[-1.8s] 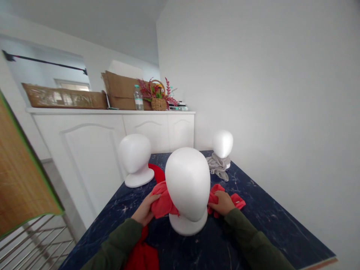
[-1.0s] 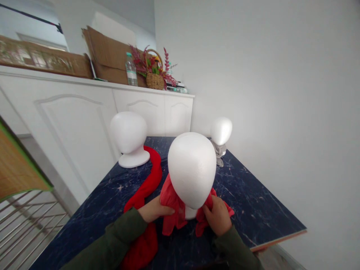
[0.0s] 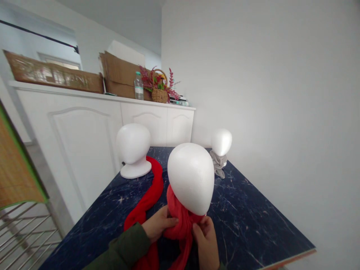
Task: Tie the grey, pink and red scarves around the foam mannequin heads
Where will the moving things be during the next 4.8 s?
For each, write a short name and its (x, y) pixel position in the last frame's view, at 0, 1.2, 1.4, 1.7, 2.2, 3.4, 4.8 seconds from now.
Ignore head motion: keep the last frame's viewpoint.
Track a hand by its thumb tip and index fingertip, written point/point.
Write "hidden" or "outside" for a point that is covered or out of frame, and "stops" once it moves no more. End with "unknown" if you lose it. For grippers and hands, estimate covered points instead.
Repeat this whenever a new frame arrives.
white foam mannequin head: (191, 182) (191, 182) (191, 182) (191, 182) (191, 182) (191, 182) (241, 158)
pink scarf: (182, 222) (186, 223) (185, 224) (184, 222) (183, 225) (183, 211) (228, 173)
left hand: (182, 224)/(189, 206) (180, 226)/(185, 220) (181, 229)/(190, 219) (183, 224)/(190, 216) (182, 220)/(189, 210) (173, 215)/(175, 204) (167, 202)/(166, 193)
right hand: (192, 227)/(196, 223) (189, 238)/(185, 219) (185, 241)/(183, 219) (188, 237)/(185, 217) (179, 256)/(174, 235) (201, 208)/(206, 203) (234, 178)/(244, 182)

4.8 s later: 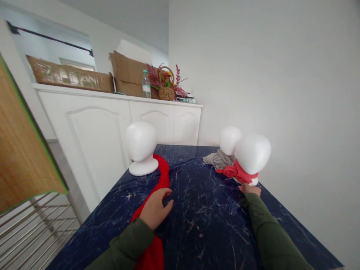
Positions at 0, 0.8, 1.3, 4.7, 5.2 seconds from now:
white foam mannequin head: (141, 147) (141, 147) (140, 149) (193, 195) (193, 195)
red scarf: (160, 186) (181, 231) (180, 234) (208, 243) (224, 133)
left hand: (173, 202)/(172, 192) (182, 224)/(188, 221) (145, 170)/(128, 167) (148, 252)/(154, 264) (66, 153)/(71, 152)
right hand: (243, 178)/(254, 183) (186, 219)/(181, 216) (189, 251)/(187, 244) (254, 245)/(238, 242) (257, 140)/(255, 140)

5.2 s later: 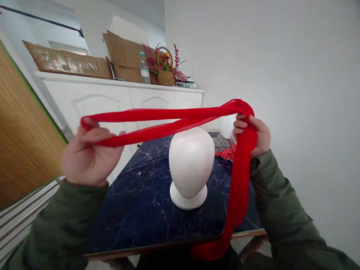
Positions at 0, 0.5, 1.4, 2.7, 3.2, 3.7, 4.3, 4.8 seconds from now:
white foam mannequin head: (191, 166) (191, 166) (191, 166) (190, 166) (238, 164) (274, 163) (277, 161) (277, 161)
red scarf: (219, 115) (213, 189) (189, 212) (187, 206) (229, 200) (261, 195) (262, 192) (262, 192)
left hand: (89, 129)/(94, 127) (158, 162)/(157, 170) (198, 210)/(203, 194) (173, 198)/(181, 183) (211, 196)/(214, 181) (207, 196)/(212, 186) (209, 196)/(213, 186) (191, 171)/(196, 175)

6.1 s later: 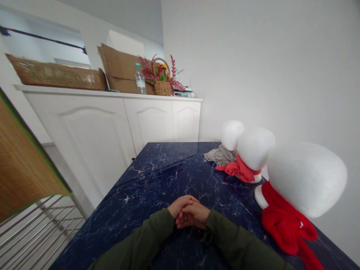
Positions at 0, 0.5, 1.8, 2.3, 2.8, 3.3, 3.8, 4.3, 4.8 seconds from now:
white foam mannequin head: (302, 184) (302, 184) (302, 184) (302, 184) (299, 183) (302, 187) (291, 190) (197, 164) (193, 170)
red scarf: (286, 226) (286, 226) (286, 226) (286, 226) (282, 223) (278, 225) (274, 237) (195, 208) (198, 217)
left hand: (192, 202)/(198, 204) (192, 202)/(198, 203) (192, 203)/(198, 204) (194, 201)/(199, 204) (197, 204)/(199, 203) (199, 208)/(199, 206) (210, 224)/(210, 202) (189, 193)/(181, 180) (197, 202)/(187, 188)
right hand: (182, 211)/(180, 218) (182, 212)/(180, 218) (182, 211)/(180, 218) (197, 220)/(192, 220) (319, 211)/(315, 198) (284, 210)/(299, 207) (287, 228)/(280, 224) (201, 192)/(201, 184) unknown

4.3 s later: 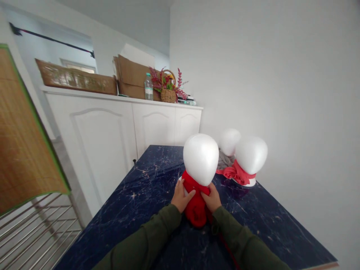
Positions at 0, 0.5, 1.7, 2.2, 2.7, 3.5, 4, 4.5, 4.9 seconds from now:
white foam mannequin head: (200, 165) (197, 169) (197, 169) (197, 169) (197, 169) (186, 158) (144, 144) (147, 145) (149, 146)
red scarf: (196, 205) (199, 213) (234, 232) (192, 227) (165, 199) (173, 197) stops
left hand: (192, 191)/(184, 179) (199, 199)/(190, 187) (200, 221)/(202, 219) (187, 232)/(187, 216) (172, 161)/(167, 156) (186, 178)/(176, 164) (154, 161)/(137, 158) unknown

